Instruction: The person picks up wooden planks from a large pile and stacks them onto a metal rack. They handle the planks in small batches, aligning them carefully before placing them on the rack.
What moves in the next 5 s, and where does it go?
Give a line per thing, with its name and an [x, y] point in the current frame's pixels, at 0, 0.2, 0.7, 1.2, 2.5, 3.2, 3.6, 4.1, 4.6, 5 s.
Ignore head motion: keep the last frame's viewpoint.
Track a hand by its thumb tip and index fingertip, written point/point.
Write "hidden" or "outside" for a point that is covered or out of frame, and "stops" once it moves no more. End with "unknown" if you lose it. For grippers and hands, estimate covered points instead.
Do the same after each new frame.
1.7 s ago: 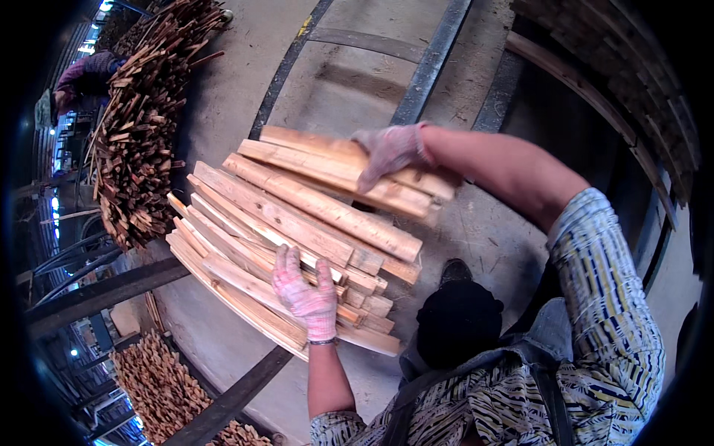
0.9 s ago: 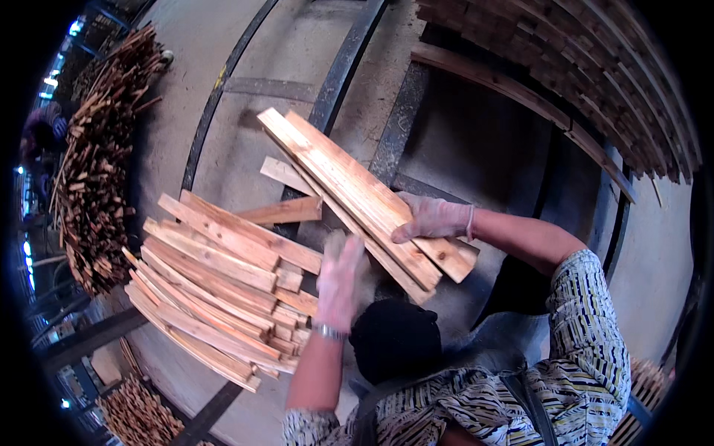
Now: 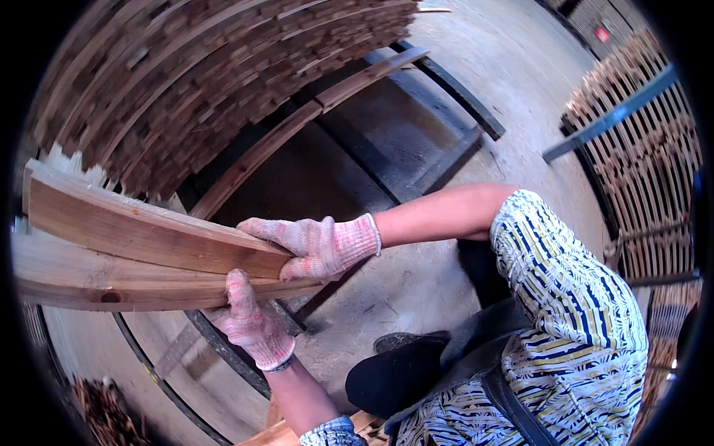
bundle of wooden planks: [178, 251] [163, 240] [233, 240] [381, 127] [460, 181] [472, 171] [470, 168] [464, 169] [407, 342] [407, 342]
pale wooden plank: hidden hidden hidden [309, 282] [335, 282] [317, 292] [333, 282] [352, 283] [334, 291] [334, 291]
left hand: [236, 277]/[201, 258] [249, 250]/[211, 238] [263, 234]/[239, 230] [316, 295]/[292, 283] [328, 304]/[318, 286] [306, 321]/[293, 298] [313, 307]/[310, 289] [341, 296]/[334, 285] [298, 436]/outside [296, 433]/outside
right hand: [288, 280]/[243, 231] [282, 254]/[252, 212] [257, 240]/[240, 204] [394, 164]/[388, 108] [466, 186]/[455, 176] [470, 171]/[464, 168] [476, 166]/[469, 163] [489, 164]/[466, 143] [335, 325]/[307, 307] [294, 410]/[293, 392]

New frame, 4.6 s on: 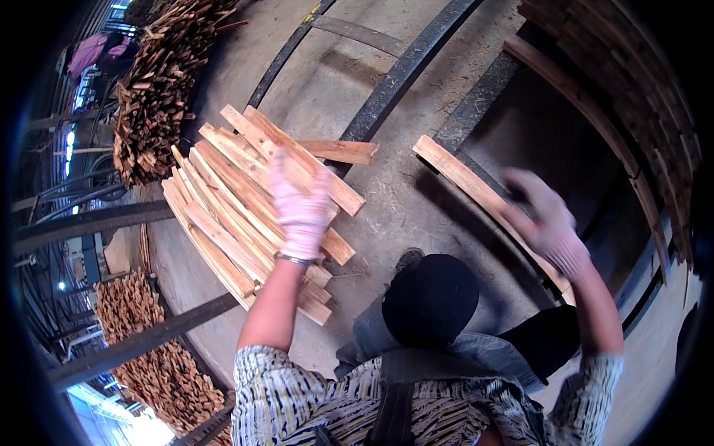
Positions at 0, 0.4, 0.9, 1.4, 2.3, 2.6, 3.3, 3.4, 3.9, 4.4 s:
bundle of wooden planks: [273, 162] [275, 155] [279, 158] [297, 170] [367, 181] [354, 166] [370, 206] [367, 193] [513, 136] [525, 145]
left hand: [328, 174]/[287, 154] [308, 173]/[266, 167] [282, 175]/[268, 166] [307, 169]/[278, 178] [384, 207]/[384, 198] [385, 193]/[383, 185] [419, 238]/[416, 204] [415, 229]/[409, 198] [505, 109]/[502, 111] [533, 107]/[525, 115]
right hand: [504, 209]/[510, 177] [350, 167]/[367, 164] [340, 209]/[357, 192] [324, 180]/[327, 168] [386, 210]/[410, 182] [386, 204]/[411, 183] [403, 238]/[424, 186] [406, 227]/[424, 183] [513, 141]/[519, 126] [570, 162]/[565, 165]

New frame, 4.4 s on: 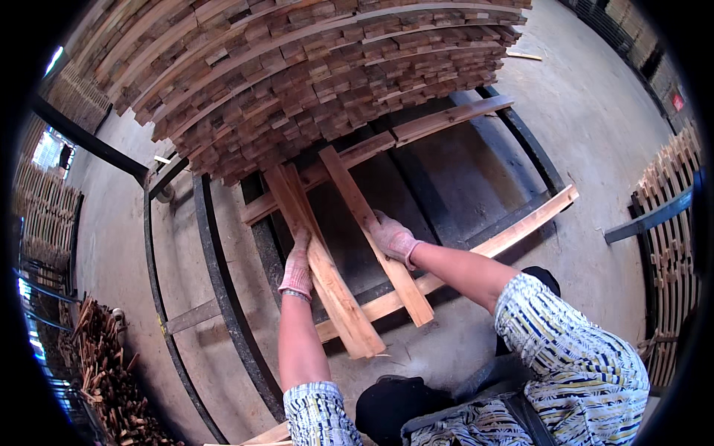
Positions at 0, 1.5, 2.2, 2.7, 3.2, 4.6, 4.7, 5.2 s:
bundle of wooden planks: [329, 256] [287, 271] [274, 260] [279, 268] [289, 259] [280, 282] stops
bundle of wooden planks: hidden hidden hidden hidden outside outside outside [294, 437]
left hand: [302, 229]/[311, 232] [279, 266]/[264, 267] [266, 254]/[259, 249] [272, 249]/[271, 250] [268, 244]/[267, 254] outside outside [323, 427]/[297, 444]
right hand: [361, 216]/[367, 213] [286, 258]/[300, 248] [268, 250]/[294, 236] [280, 271]/[302, 247] [288, 257]/[301, 242] outside/[325, 439] outside/[322, 437] [368, 398]/[346, 384]

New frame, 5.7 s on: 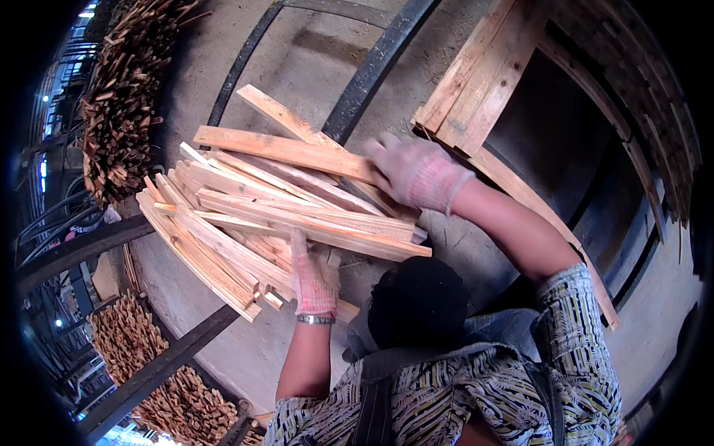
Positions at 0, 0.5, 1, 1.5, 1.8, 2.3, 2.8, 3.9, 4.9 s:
bundle of wooden planks: [312, 212] [312, 213] [315, 202] [343, 211] [359, 204] [265, 209] [343, 157] [351, 115] [553, 154]
left hand: [295, 233]/[306, 223] [300, 223]/[314, 217] [301, 228]/[331, 211] [337, 240]/[356, 225] [375, 255]/[386, 237] [329, 238]/[324, 220] [379, 231]/[368, 191] [388, 221]/[376, 173] [559, 122]/[540, 113]
right hand: [380, 178]/[379, 154] [345, 198]/[368, 175] [333, 236]/[323, 190] [352, 237]/[347, 183] [387, 244]/[388, 171] [387, 264]/[397, 146] [400, 232]/[418, 139] [410, 218]/[424, 130] [587, 129]/[589, 146]

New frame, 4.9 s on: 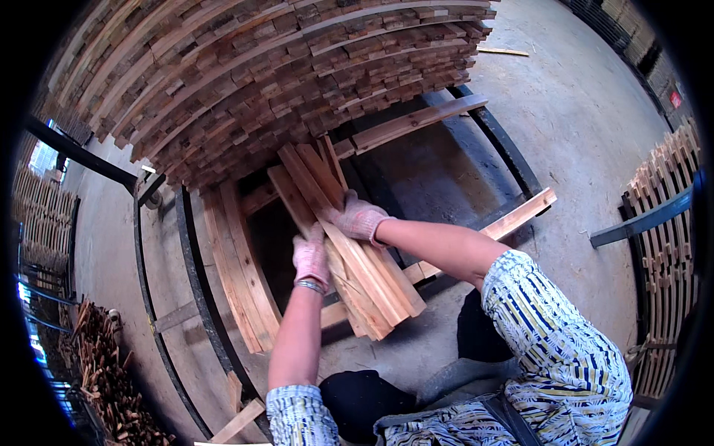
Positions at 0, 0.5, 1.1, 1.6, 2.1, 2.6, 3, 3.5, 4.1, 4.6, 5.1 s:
bundle of wooden planks: [346, 240] [343, 235] [343, 238] [349, 231] [345, 240] [343, 241] [331, 244] [294, 260] [306, 262] [307, 265] [305, 269]
left hand: [317, 224]/[310, 231] [272, 263]/[271, 242] [338, 229]/[315, 227] [330, 233]/[313, 233] [319, 250]/[278, 239] [314, 270]/[272, 250] [303, 269]/[268, 248] [241, 283]/[231, 282] [241, 286]/[245, 283] stops
right hand: [320, 210]/[352, 194] [399, 190]/[406, 179] [366, 218]/[382, 184] [354, 230]/[377, 198] [356, 245]/[376, 195] [360, 234]/[378, 189] [332, 249]/[351, 212] [287, 270]/[309, 237] [332, 247]/[348, 212] [330, 255]/[340, 218] [322, 251]/[328, 228]

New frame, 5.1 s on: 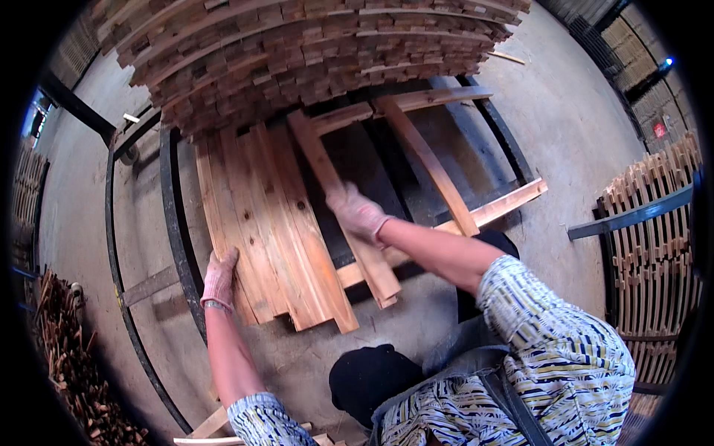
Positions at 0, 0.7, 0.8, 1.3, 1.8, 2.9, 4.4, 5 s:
bundle of wooden planks: [312, 229] [303, 226] [303, 226] [303, 226] [303, 226] [303, 233] [274, 278] [274, 278]
brown wooden plank: [433, 167] [426, 169] [413, 177] [342, 204] [349, 208] [340, 196] [327, 218] [327, 218]
pale wooden plank: [224, 375] [224, 375] [224, 375] [224, 375] [224, 375] [224, 375] [213, 426] [206, 428]
left hand: [233, 249]/[230, 246] [236, 250]/[231, 244] [234, 252]/[228, 247] [234, 249]/[227, 244] [268, 252]/[221, 243] [360, 289]/[361, 270] outside [221, 440]/outside
right hand: [330, 212]/[335, 189] [419, 181]/[427, 151] [401, 183]/[407, 152] [320, 193]/[339, 170] [323, 189]/[344, 164] [315, 176]/[331, 149] [252, 396]/[242, 392] [269, 424]/[255, 407]

